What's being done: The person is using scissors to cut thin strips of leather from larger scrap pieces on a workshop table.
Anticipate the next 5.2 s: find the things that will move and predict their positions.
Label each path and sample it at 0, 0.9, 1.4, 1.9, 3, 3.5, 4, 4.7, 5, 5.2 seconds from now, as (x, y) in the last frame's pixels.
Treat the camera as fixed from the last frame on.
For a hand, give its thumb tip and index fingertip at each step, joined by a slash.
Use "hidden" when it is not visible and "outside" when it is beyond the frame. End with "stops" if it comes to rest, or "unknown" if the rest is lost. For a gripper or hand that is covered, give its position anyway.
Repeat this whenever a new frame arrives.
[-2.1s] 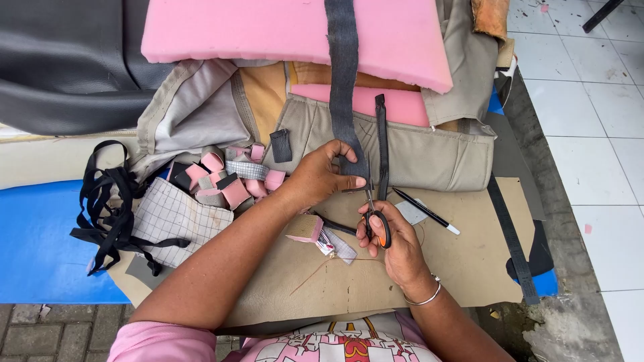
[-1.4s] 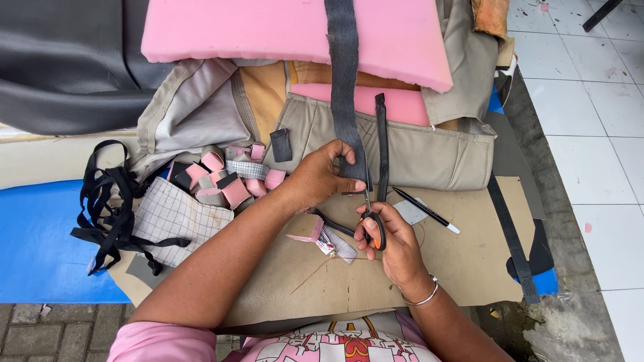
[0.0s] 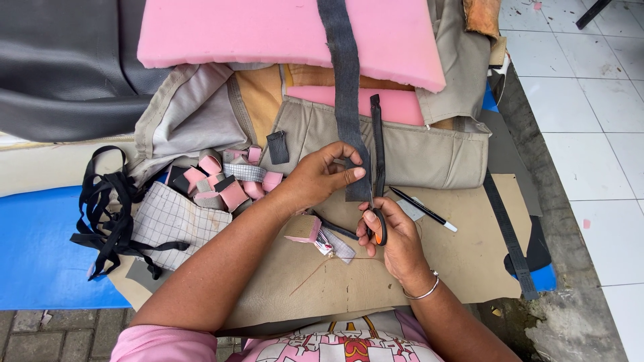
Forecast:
black and orange scissors: (373, 206) (374, 206) (376, 206) (378, 201) (379, 198) (377, 199) (379, 199) (380, 199) (382, 198) (386, 193)
wide dark grey leather strip: (346, 98) (349, 100) (352, 103) (356, 103) (357, 106) (356, 108) (357, 112) (359, 117) (364, 121) (366, 124)
left hand: (359, 174)/(356, 163) (356, 180)/(355, 163) (361, 182)/(358, 165) (363, 185)/(362, 168) (367, 183)/(365, 167) (361, 177)/(361, 160) (360, 180)/(361, 163) (361, 184)/(362, 167) (365, 188)/(367, 171) (365, 193)/(369, 175)
right hand: (367, 213)/(361, 208) (372, 210)/(362, 208) (375, 207)/(365, 206) (375, 203)/(365, 202) (372, 201)/(365, 200) (371, 201)/(363, 199) (374, 202)/(366, 198) (374, 203)/(369, 198) (377, 201)/(371, 197) (378, 197)/(371, 193)

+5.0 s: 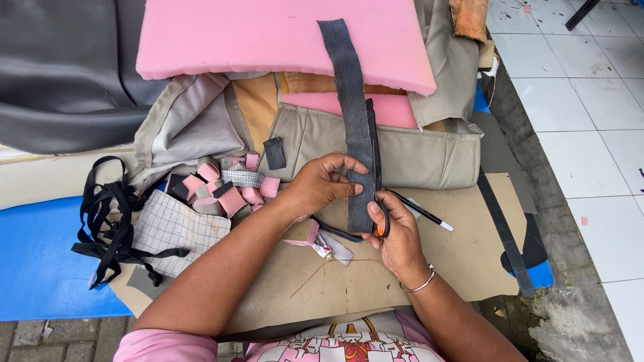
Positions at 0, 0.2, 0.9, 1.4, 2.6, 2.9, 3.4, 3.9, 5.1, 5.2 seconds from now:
black and orange scissors: (376, 199) (380, 195) (388, 189) (374, 97) (369, 95) (376, 99) (358, 145) (346, 158) stops
wide dark grey leather strip: (356, 125) (359, 127) (344, 124) (359, 132) (323, 157) (321, 141) (320, 125) (320, 141) (324, 140) (326, 141)
left hand: (360, 190)/(362, 173) (360, 195)/(363, 177) (357, 190)/(357, 163) (342, 182)/(352, 169) (311, 125)/(309, 118) (326, 132)/(318, 106) (311, 132)/(300, 96) (318, 133)/(306, 113) (334, 147)/(320, 110) (338, 150)/(323, 115)
right hand: (372, 202)/(366, 199) (373, 198)/(366, 195) (376, 197)/(381, 177) (374, 131)/(374, 92) (361, 103)/(351, 98) (370, 116)/(373, 96) (358, 164)/(360, 143) (348, 178)/(350, 155) (351, 172)/(354, 155) (351, 173)/(357, 156)

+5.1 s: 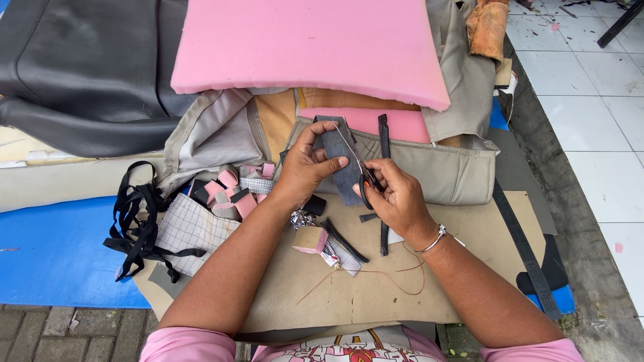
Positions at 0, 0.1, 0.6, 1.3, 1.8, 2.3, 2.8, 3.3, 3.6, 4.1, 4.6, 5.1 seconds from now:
black and orange scissors: (361, 169) (361, 167) (365, 165) (379, 158) (370, 165) (356, 176) (356, 175) (355, 175) (356, 175) (357, 174) (360, 172) (364, 170)
wide dark grey leather strip: (338, 152) (340, 152) (344, 154) (349, 156) (331, 138) (326, 132) (330, 131) (328, 132) (328, 132) (335, 135) (339, 136) (344, 138)
left hand: (347, 158)/(335, 123) (350, 161)/(338, 128) (352, 166)/(341, 139) (358, 169)/(347, 140) (330, 139)/(316, 108) (324, 143)/(317, 119) (333, 151)/(324, 117) (337, 148)/(323, 119) (338, 148)/(324, 121) (344, 156)/(331, 128) (348, 160)/(337, 129) (351, 165)/(342, 134)
right hand: (362, 183)/(366, 166) (362, 184)/(368, 167) (366, 180)/(373, 166) (374, 170)/(381, 156) (369, 175)/(368, 162) (360, 185)/(353, 175) (360, 183)/(354, 175) (358, 185)/(353, 177) (358, 185)/(353, 176) (359, 183)/(356, 176) (360, 180)/(357, 175) (364, 178)/(361, 173)

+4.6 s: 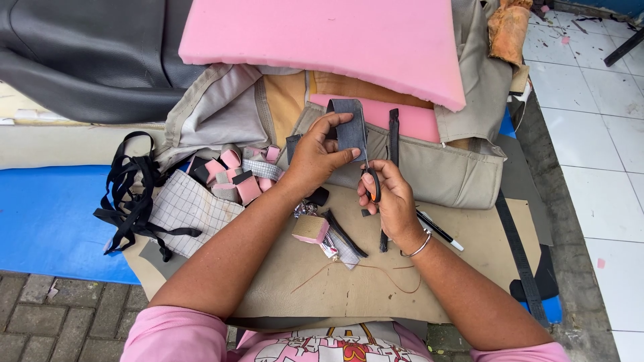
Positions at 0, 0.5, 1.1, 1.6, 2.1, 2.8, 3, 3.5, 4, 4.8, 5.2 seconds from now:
black and orange scissors: (367, 165) (371, 164) (374, 163) (377, 162) (380, 163) (380, 163) (384, 160) (387, 161) (376, 161) (372, 170) (374, 169)
wide dark grey leather strip: (349, 126) (355, 128) (359, 131) (362, 136) (366, 138) (366, 137) (369, 142) (371, 144) (360, 139) stops
left hand: (357, 151)/(348, 118) (359, 157)/(353, 123) (362, 161)/(357, 124) (365, 167)/(362, 129) (367, 171)/(365, 131) (368, 173)/(368, 132) (368, 175)/(369, 135) (369, 179)/(372, 139) (363, 160)/(362, 126) (352, 143)/(348, 109) (356, 148)/(353, 115)
right hand: (367, 173)/(364, 168) (371, 171)/(368, 166) (372, 171)/(370, 166) (376, 168)/(373, 164) (378, 168)/(375, 162) (377, 168)/(374, 162) (382, 167)/(378, 159) (383, 166)/(381, 161) (373, 170)/(375, 163) (370, 178)/(367, 167) (369, 175)/(368, 165)

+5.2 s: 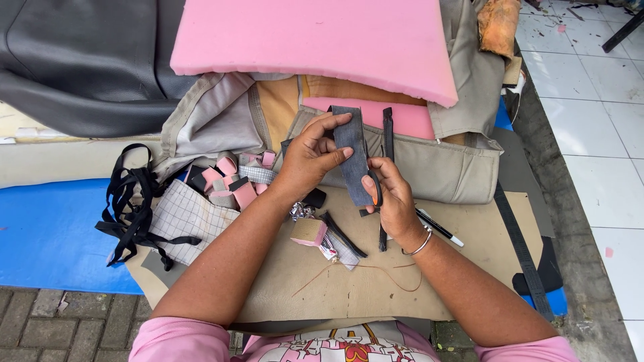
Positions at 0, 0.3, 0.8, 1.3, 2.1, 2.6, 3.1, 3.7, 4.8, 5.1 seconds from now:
black and orange scissors: (368, 169) (366, 168) (368, 168) (372, 166) (372, 164) (365, 170) (367, 169) (367, 169) (393, 150) (365, 165)
left hand: (350, 150)/(345, 117) (349, 148)/(342, 114) (350, 150)/(345, 118) (354, 159)/(351, 124) (360, 168)/(356, 122) (343, 144)/(335, 106) (345, 148)/(339, 108) (346, 148)/(339, 107) (355, 162)/(351, 118) (354, 155)/(349, 114)
right hand: (364, 176)/(363, 165) (363, 178)/(363, 168) (364, 177)/(362, 167) (367, 173)/(366, 163) (370, 172)/(370, 162) (364, 178)/(363, 168) (368, 177)/(363, 167) (366, 179)/(364, 169) (390, 160)/(386, 147) (355, 183)/(363, 156)

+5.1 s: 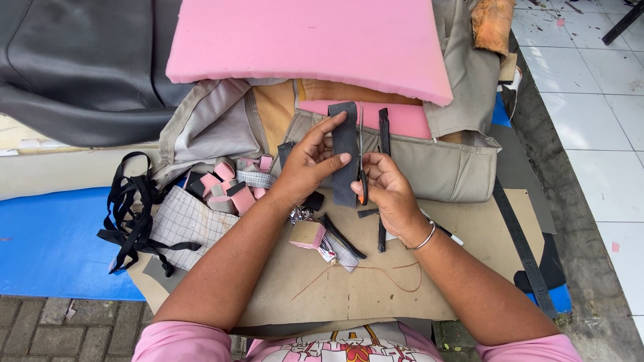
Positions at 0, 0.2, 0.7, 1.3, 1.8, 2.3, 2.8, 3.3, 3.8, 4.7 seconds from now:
black and orange scissors: (361, 166) (356, 166) (369, 158) (363, 161) (359, 163) (360, 159) (367, 163) (362, 164) (362, 161) (377, 155)
wide dark grey leather strip: (345, 149) (323, 157) (348, 150) (341, 164) (340, 159) (345, 155) (353, 160) (348, 162) (348, 161) (361, 175)
left hand: (350, 157)/(343, 116) (340, 140)/(339, 125) (339, 147)/(336, 113) (339, 144)/(335, 120) (335, 150)/(330, 109) (342, 147)/(328, 105) (351, 156)/(341, 114) (338, 136)/(330, 109) (343, 142)/(334, 121) (355, 153)/(347, 126)
right hand: (351, 184)/(359, 158) (353, 189)/(355, 163) (364, 172)/(369, 152) (362, 175)/(361, 158) (360, 177)/(358, 162) (358, 178)/(360, 162) (362, 176)/(366, 161) (359, 177)/(364, 162) (360, 174)/(366, 160) (372, 167)/(378, 153)

